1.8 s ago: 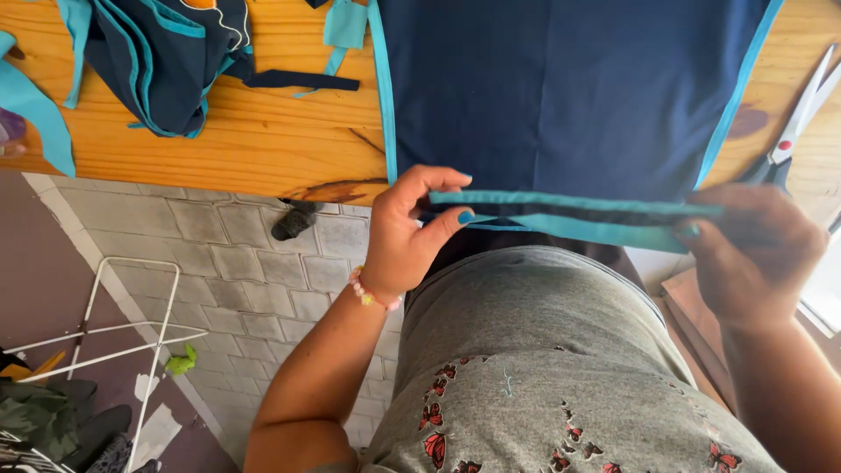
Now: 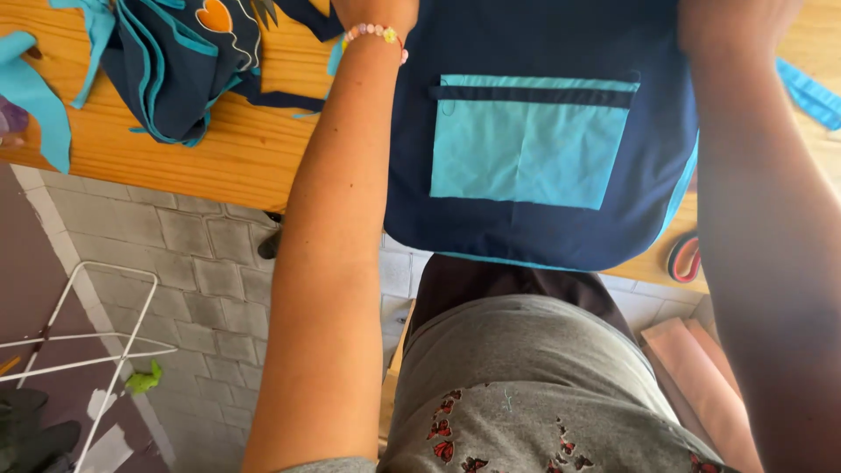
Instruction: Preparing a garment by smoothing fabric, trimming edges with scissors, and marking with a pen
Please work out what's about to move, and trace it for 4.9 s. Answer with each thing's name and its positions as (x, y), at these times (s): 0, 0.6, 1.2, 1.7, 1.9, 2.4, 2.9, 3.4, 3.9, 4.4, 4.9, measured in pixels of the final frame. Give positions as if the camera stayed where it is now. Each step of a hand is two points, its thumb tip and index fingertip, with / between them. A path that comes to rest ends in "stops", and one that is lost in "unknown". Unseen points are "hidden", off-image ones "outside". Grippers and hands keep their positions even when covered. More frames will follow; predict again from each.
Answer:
turquoise pocket piece with navy stripe: (528, 142) (528, 142) (528, 142) (528, 142) (528, 142) (528, 142) (528, 142) (528, 142) (528, 142) (528, 142) (520, 121)

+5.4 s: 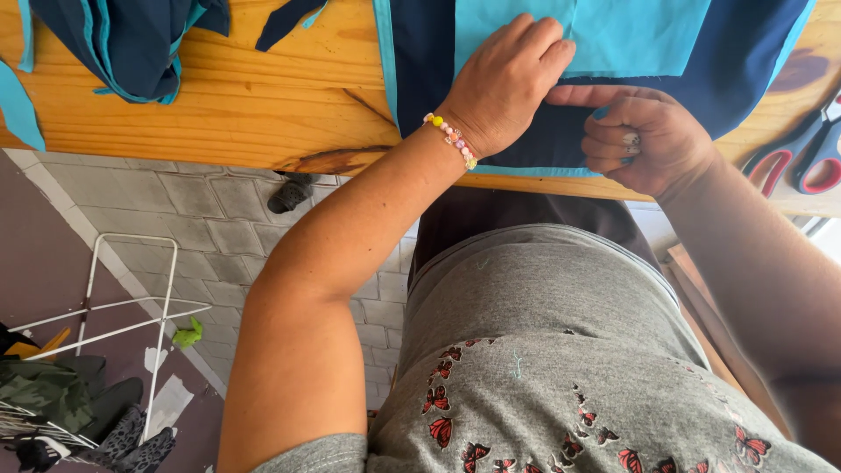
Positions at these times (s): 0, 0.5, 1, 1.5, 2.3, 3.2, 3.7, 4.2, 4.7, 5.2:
left hand: (545, 58)/(551, 66) (543, 57)/(544, 78) (566, 63)/(545, 92) (573, 70)/(546, 93) (566, 79)/(541, 92) (578, 67)/(547, 86) (578, 65)/(547, 92) (566, 60)/(548, 91) (569, 71)/(549, 97) (569, 71)/(546, 89)

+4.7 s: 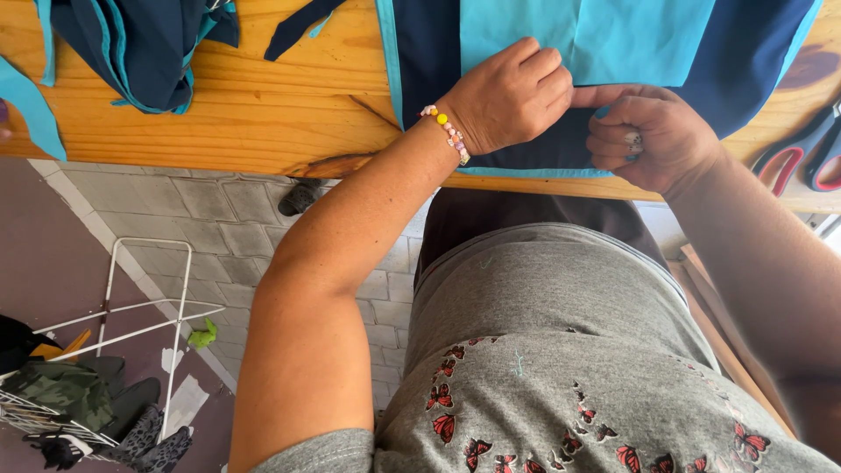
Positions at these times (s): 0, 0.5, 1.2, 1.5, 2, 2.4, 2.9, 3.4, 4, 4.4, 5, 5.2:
left hand: (563, 72)/(544, 99) (563, 72)/(541, 91) (547, 72)/(534, 97) (550, 74)/(534, 95) (543, 75)/(525, 101) (557, 83)/(530, 102) (559, 87)/(534, 99) stops
right hand: (603, 121)/(562, 100) (600, 125)/(564, 103) (623, 79)/(637, 65) (639, 67)/(617, 79) (637, 81)/(616, 88) (644, 81)/(623, 87) (672, 78)/(647, 83) (698, 80)/(668, 77) (600, 125)/(575, 87) (655, 63)/(648, 66) (659, 77)/(634, 78) (655, 78)/(629, 82)

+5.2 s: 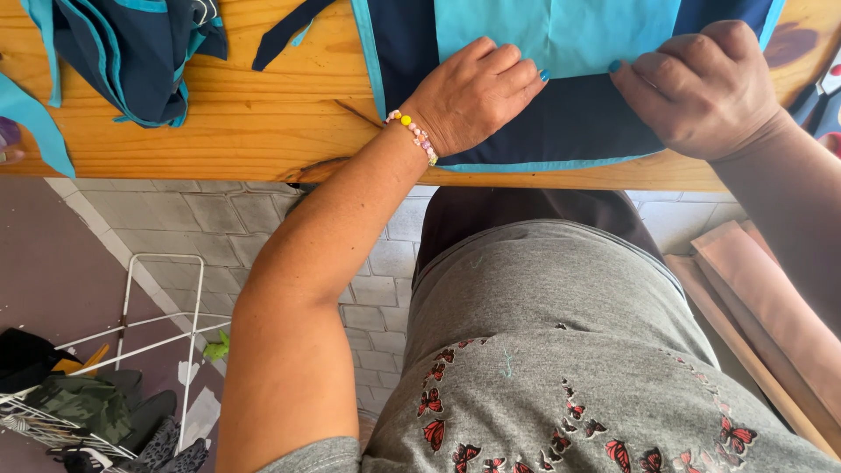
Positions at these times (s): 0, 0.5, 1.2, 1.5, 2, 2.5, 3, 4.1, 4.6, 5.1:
left hand: (544, 79)/(525, 86) (544, 80)/(523, 87) (530, 74)/(540, 78) (529, 73)/(544, 73) (534, 80)/(544, 79) (536, 76)/(541, 82) (530, 78)/(540, 81) (528, 83)/(510, 97) (533, 80)/(515, 94) (535, 86)/(525, 92)
right hand: (642, 62)/(617, 69) (650, 65)/(627, 70) (680, 65)/(659, 66) (668, 81)/(653, 63) (587, 125)/(562, 82) (639, 68)/(630, 61) (659, 68)/(633, 68) (655, 82)/(656, 78) (620, 51)/(665, 67) (626, 69)/(595, 77)

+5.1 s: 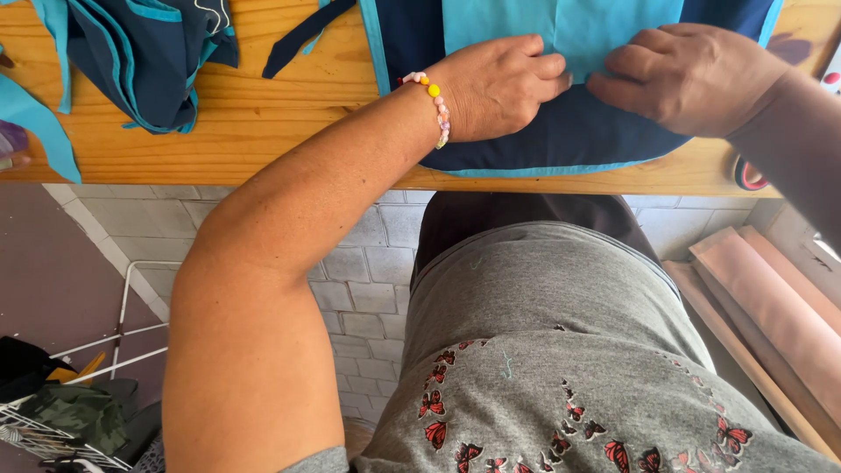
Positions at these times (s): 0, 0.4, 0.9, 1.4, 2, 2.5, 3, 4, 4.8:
left hand: (539, 90)/(528, 96) (528, 76)/(515, 97) (512, 88)/(517, 78) (468, 89)/(463, 98) (489, 87)/(481, 99) (475, 97)/(467, 114) (492, 131)/(473, 107) (449, 106)/(454, 91) (442, 79)/(442, 106)
right hand: (627, 73)/(597, 82) (635, 68)/(574, 85) (636, 75)/(573, 84) (639, 70)/(573, 85) (641, 74)/(576, 85) (641, 72)/(576, 85) (637, 72)/(569, 83) stops

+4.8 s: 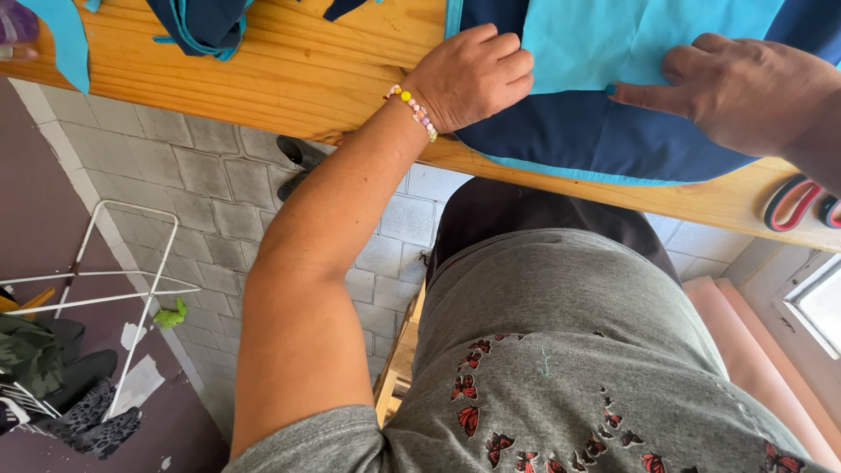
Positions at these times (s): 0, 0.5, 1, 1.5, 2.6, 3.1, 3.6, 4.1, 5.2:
turquoise pocket piece with navy stripe: (639, 39) (637, 38) (642, 35) (646, 16) (646, 13) (640, 17) (637, 16) (635, 16) (643, 16)
left hand: (516, 53)/(507, 82) (502, 64)/(533, 62) (537, 64)/(546, 80) (555, 65)/(551, 87) (557, 67)/(551, 88) (573, 92)/(581, 86) (595, 119)/(603, 100) (590, 133)/(614, 86) (598, 127)/(618, 85)
right hand: (694, 87)/(621, 92) (693, 89)/(621, 91) (696, 92)/(621, 91) (703, 91)/(619, 89) (696, 89)/(615, 89) (695, 90)/(614, 88) (694, 87)/(614, 88) (703, 65)/(679, 47) (733, 130)/(714, 96)

